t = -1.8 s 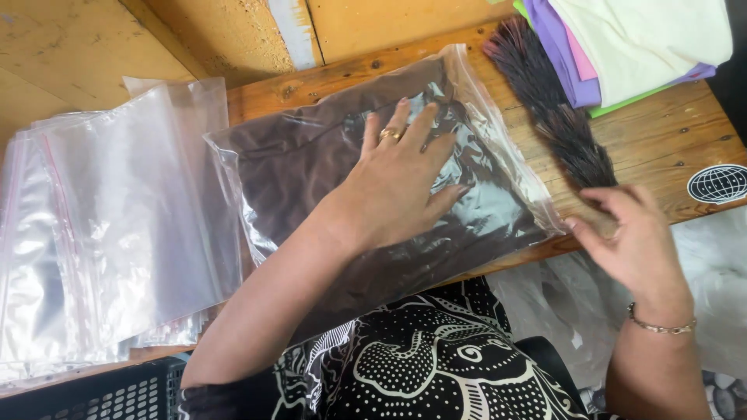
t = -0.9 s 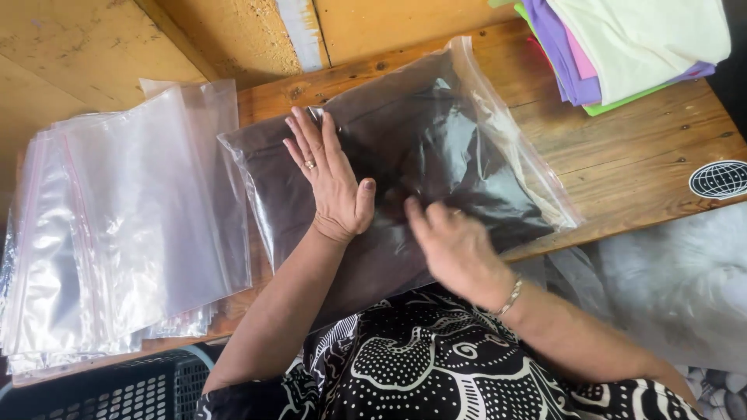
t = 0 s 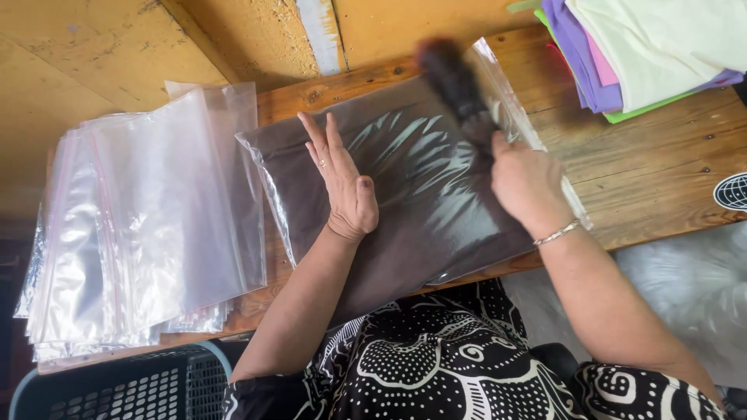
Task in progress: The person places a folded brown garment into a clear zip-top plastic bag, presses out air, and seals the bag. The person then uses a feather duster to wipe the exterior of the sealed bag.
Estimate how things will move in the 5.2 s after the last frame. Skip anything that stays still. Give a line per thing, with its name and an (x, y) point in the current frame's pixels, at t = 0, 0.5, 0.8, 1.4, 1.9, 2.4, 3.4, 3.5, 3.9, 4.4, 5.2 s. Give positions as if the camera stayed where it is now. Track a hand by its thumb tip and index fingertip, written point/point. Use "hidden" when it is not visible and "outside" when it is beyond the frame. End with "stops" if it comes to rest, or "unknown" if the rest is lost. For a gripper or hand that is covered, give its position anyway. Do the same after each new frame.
clear zip bag with brown garment: (409, 181) (409, 181) (409, 181) (409, 181) (409, 181) (409, 181) (400, 192) (394, 192) (394, 190) (407, 177) (422, 155)
dark feather duster: (465, 103) (372, 182) (526, 111) (512, 119) (364, 170) (477, 105) (504, 156) (540, 153) (511, 169) (537, 284) (499, 256)
left hand: (364, 181)/(328, 114) (325, 164)/(302, 118) (345, 162)/(324, 117) (350, 162)/(326, 116) (344, 164)/(311, 119) (349, 160)/(318, 118) (391, 170)/(359, 134) (387, 163)/(361, 129) (350, 134)/(344, 143) (405, 112)/(368, 103) (447, 188)/(440, 144)
right hand: (497, 166)/(494, 141) (433, 240)/(420, 208) (545, 174)/(549, 167) (530, 187)/(531, 164) (426, 227)/(413, 199) (492, 199)/(492, 178) (541, 227)/(541, 206) (571, 219)/(571, 200) (586, 237)/(570, 210) (667, 316)/(631, 286) (586, 292)/(565, 261)

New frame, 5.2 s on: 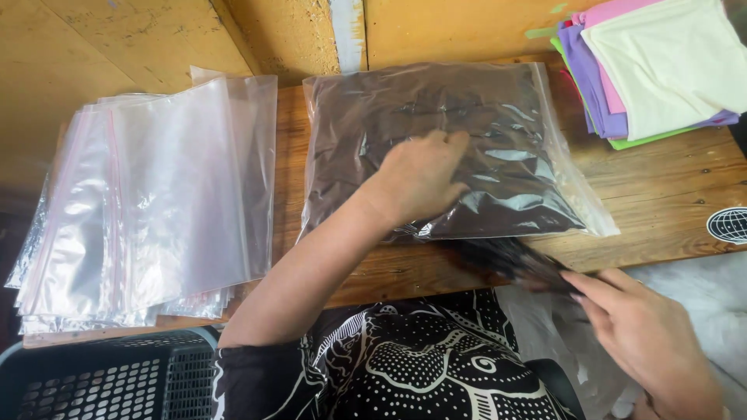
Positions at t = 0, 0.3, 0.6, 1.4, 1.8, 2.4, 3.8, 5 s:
clear zip bag with brown garment: (444, 154) (445, 152) (443, 168) stops
dark feather duster: (508, 259) (621, 292) (563, 129) (380, 151) (473, 104) (455, 115) (347, 163) (375, 110)
left hand: (463, 189)/(459, 147) (440, 175)/(412, 129) (458, 212)/(425, 165) (454, 228)/(438, 177) (434, 234)/(392, 156) (419, 237)/(377, 153) (411, 231)/(373, 152) (405, 236)/(363, 155)
right hand: (587, 302)/(568, 271) (536, 225)/(499, 206) (589, 232)/(595, 202) (454, 213)/(437, 188) (484, 166)/(488, 144) (474, 198)/(477, 170) (430, 254)/(428, 238) (432, 162)/(422, 141)

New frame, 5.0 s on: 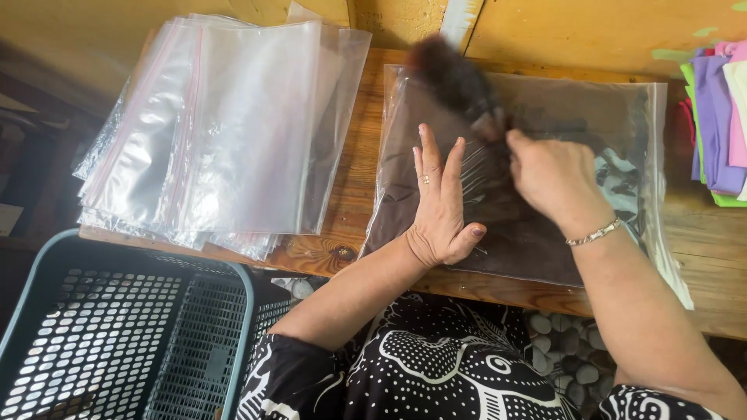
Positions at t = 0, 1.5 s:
clear zip bag with brown garment: (522, 183) (521, 200)
dark feather duster: (469, 96) (609, 127)
left hand: (484, 237)/(461, 140) (484, 246)/(480, 219)
right hand: (513, 166)/(507, 141) (617, 221)/(624, 198)

